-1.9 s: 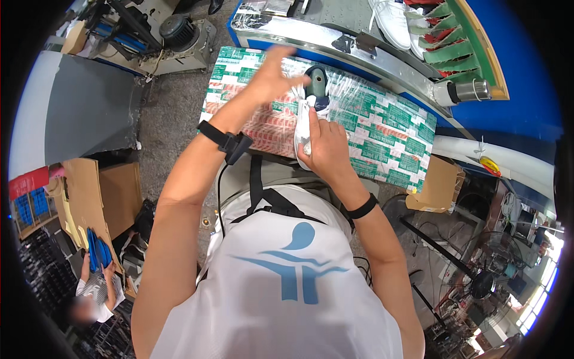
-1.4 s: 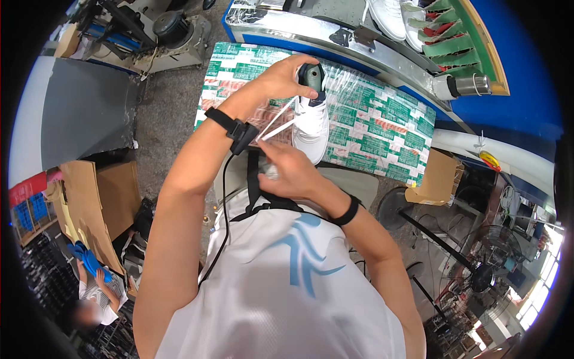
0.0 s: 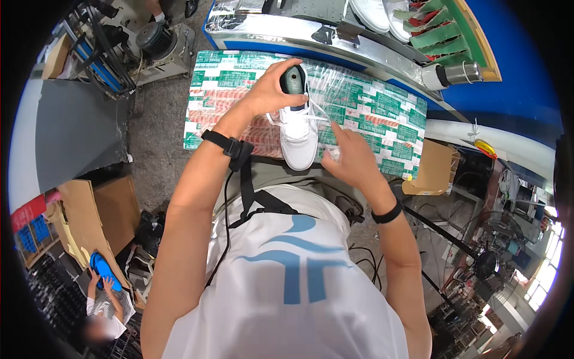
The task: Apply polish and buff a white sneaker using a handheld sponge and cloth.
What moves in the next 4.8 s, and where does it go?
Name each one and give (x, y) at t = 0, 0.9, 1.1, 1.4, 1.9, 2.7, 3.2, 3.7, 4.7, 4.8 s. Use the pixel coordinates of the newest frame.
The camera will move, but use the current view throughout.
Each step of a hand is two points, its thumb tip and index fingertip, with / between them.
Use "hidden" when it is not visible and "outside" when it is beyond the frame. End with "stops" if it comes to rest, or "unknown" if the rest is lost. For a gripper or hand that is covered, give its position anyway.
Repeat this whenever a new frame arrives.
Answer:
white sneaker on green last: (298, 121) (297, 122) (297, 121) (295, 120) (297, 122) (298, 121) (288, 115) (250, 54) outside outside
small cloth-wrapped hand tool: (334, 154) (318, 183) (310, 167) (298, 159) (308, 167) (318, 156) (317, 141) (331, 126) (338, 124) (337, 126)
left hand: (305, 99)/(300, 62) (308, 99)/(301, 61) (311, 99)/(304, 60) (311, 100)/(304, 61) (309, 100)/(303, 60) (309, 101)/(304, 60) (277, 98)/(260, 73) (255, 48)/(245, 39) outside (371, 10)/outside
right hand: (324, 155)/(332, 123) (308, 182)/(316, 144) (300, 164)/(312, 122) (290, 159)/(300, 121) (298, 167)/(302, 128) (308, 156)/(317, 122) (308, 141)/(322, 120) (323, 125)/(341, 101) (333, 119)/(352, 98) (332, 122)/(352, 102)

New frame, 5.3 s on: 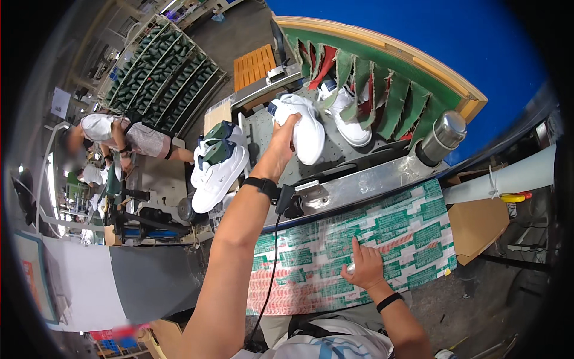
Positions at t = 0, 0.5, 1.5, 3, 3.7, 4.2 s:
white sneaker on green last: (301, 127) (273, 258) (281, 300) (289, 298) (290, 299) (284, 302)
small cloth-wrapped hand tool: (351, 267) (350, 265) (299, 314) (321, 304) (320, 306) (310, 336)
left hand: (299, 116)/(294, 114) (270, 254)/(258, 228) (281, 270)/(268, 243) (295, 273)/(288, 250) stops
right hand: (346, 264)/(355, 238) (348, 259)/(355, 234) (298, 310)/(283, 289) (314, 307)/(313, 281) (309, 311)/(307, 285) (307, 334)/(298, 311)

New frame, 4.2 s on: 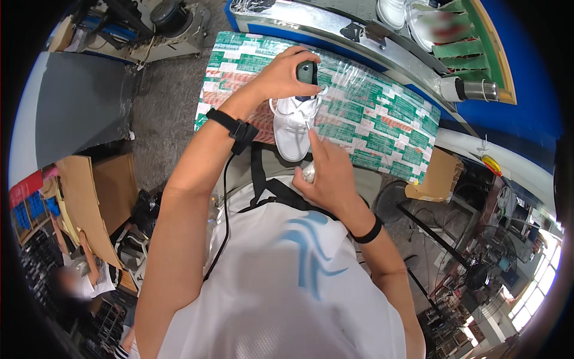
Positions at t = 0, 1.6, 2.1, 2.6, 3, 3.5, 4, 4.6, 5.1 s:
white sneaker on green last: (295, 114) (296, 115) (295, 115) (275, 101) (272, 13) outside outside outside hidden
white sneaker on green last: (391, 12) (391, 12) (391, 12) (391, 12) (391, 12) (391, 12) outside (305, 87) (295, 113)
small cloth-wrapped hand tool: (309, 172) (320, 153) (314, 171) (294, 142) (358, 117) (353, 120) (350, 118) (359, 111) (307, 155)
left hand: (315, 91)/(318, 62) (315, 92)/(317, 60) (309, 93)/(314, 63) (262, 95)/(258, 89) (271, 14)/outside outside outside (307, 90)/(290, 59) (270, 97)/(267, 83)
right hand: (299, 170)/(313, 130) (308, 154)/(320, 119) (306, 168)/(315, 132) (282, 143)/(291, 113) (355, 113)/(365, 100) (350, 115)/(359, 103) (346, 116)/(354, 104) (355, 108)/(364, 96) (297, 151)/(312, 113)

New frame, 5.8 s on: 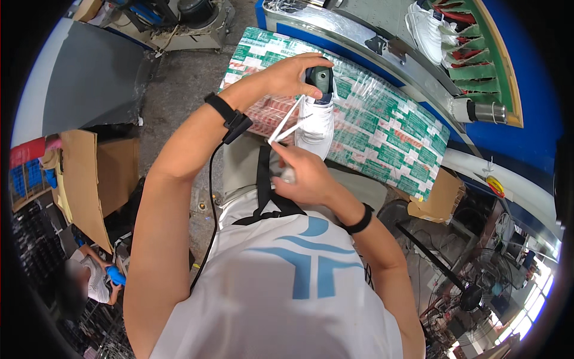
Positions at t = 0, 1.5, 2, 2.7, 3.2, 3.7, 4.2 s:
small cloth-wrapped hand tool: (287, 175) (340, 144) (327, 184) (322, 178) (316, 170) (327, 160) (324, 172)
right hand: (278, 178)/(276, 145) (327, 145)/(337, 116) (315, 183)/(331, 144) (307, 179)/(318, 138) (304, 170)/(318, 131) (319, 158)/(331, 122) (315, 168)/(332, 132)

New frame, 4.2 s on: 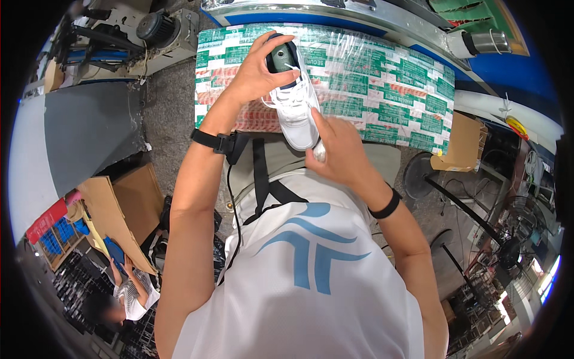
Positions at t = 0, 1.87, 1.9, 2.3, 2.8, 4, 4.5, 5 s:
white sneaker on green last: (294, 99) outside outside outside outside hidden hidden hidden
white sneaker on green last: outside outside outside outside (280, 57) (287, 87) (288, 97) (289, 97)
small cloth-wrapped hand tool: (319, 153) (357, 88) (357, 87) (353, 87) (358, 83) (279, 128) (326, 109) (341, 157)
left hand: (295, 74)/(292, 38) outside outside outside (275, 57)/(254, 37) (296, 65)/(297, 34) (310, 70)/(304, 35) (302, 66)/(300, 37)
right hand: (310, 150)/(314, 108) (351, 84)/(370, 59) (350, 83)/(369, 58) (347, 84)/(366, 58) (352, 78)/(372, 53) (266, 136)/(266, 102) (314, 114)/(321, 76) (330, 159)/(339, 115)

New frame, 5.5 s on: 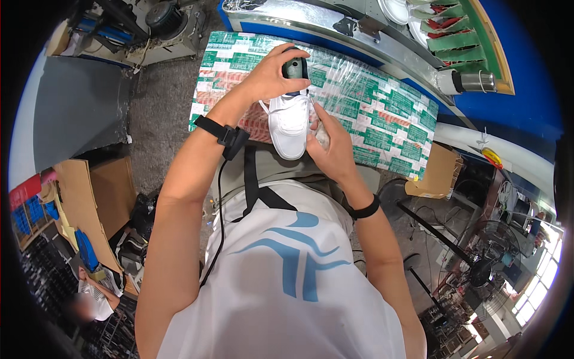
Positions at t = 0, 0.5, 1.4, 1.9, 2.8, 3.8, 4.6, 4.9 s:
white sneaker on green last: (290, 111) (288, 110) (289, 112) (289, 112) (283, 104) outside stops
white sneaker on green last: (395, 10) (395, 10) (395, 10) (395, 10) (395, 10) (395, 10) outside outside
small cloth-wrapped hand tool: (322, 137) (307, 176) (304, 164) (308, 163) (327, 144) (357, 118) stops
left hand: (306, 85)/(308, 57) (307, 85)/(307, 57) (309, 87)/(309, 57) (306, 85)/(309, 57) (281, 79)/(279, 42) outside outside outside
right hand: (307, 139)/(317, 105) (295, 176)/(309, 135) (293, 168)/(299, 125) (294, 167)/(300, 126) (312, 147)/(333, 110) (351, 113)/(373, 91) stops

